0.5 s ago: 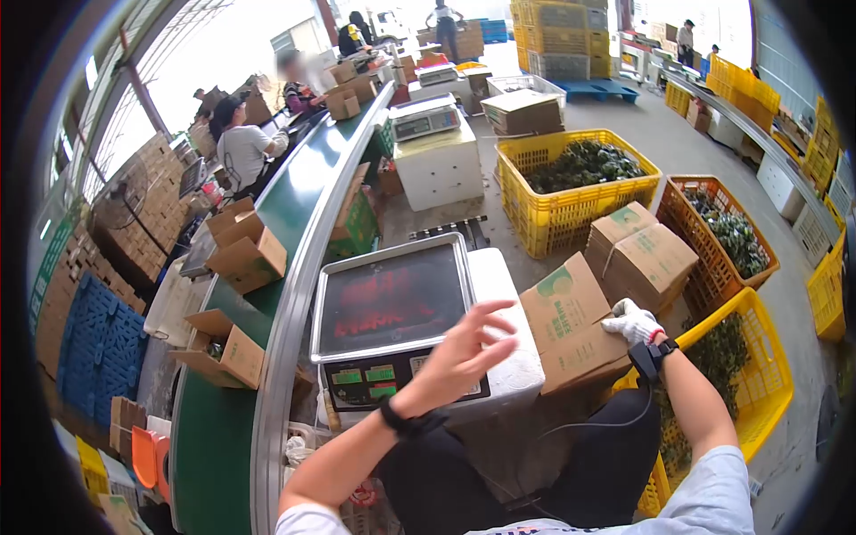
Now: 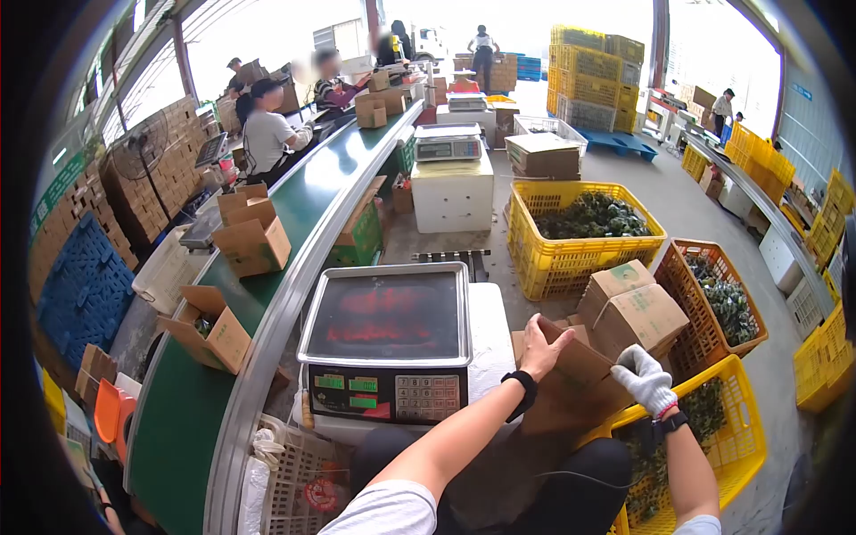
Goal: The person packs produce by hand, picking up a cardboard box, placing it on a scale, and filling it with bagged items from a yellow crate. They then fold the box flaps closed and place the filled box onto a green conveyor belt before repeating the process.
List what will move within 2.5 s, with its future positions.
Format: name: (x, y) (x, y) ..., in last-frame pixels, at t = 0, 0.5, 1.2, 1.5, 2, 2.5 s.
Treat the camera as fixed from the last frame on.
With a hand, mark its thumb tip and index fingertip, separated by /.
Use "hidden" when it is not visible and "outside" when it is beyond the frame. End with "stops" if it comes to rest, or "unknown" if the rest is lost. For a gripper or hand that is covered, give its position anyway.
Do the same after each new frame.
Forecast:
brown cardboard box: (572, 380) (576, 380) (575, 381) (575, 386) (590, 386) (590, 389)
left hand: (572, 328)/(530, 308) (557, 355)/(538, 322) (585, 384)/(568, 357) (582, 376)/(562, 368) (571, 397)/(600, 342) (568, 405)/(593, 348)
right hand: (616, 369)/(622, 364) (628, 347)/(630, 366) (609, 384)/(620, 354) (616, 373)/(614, 362) (612, 393)/(614, 369) (623, 371)/(631, 349)

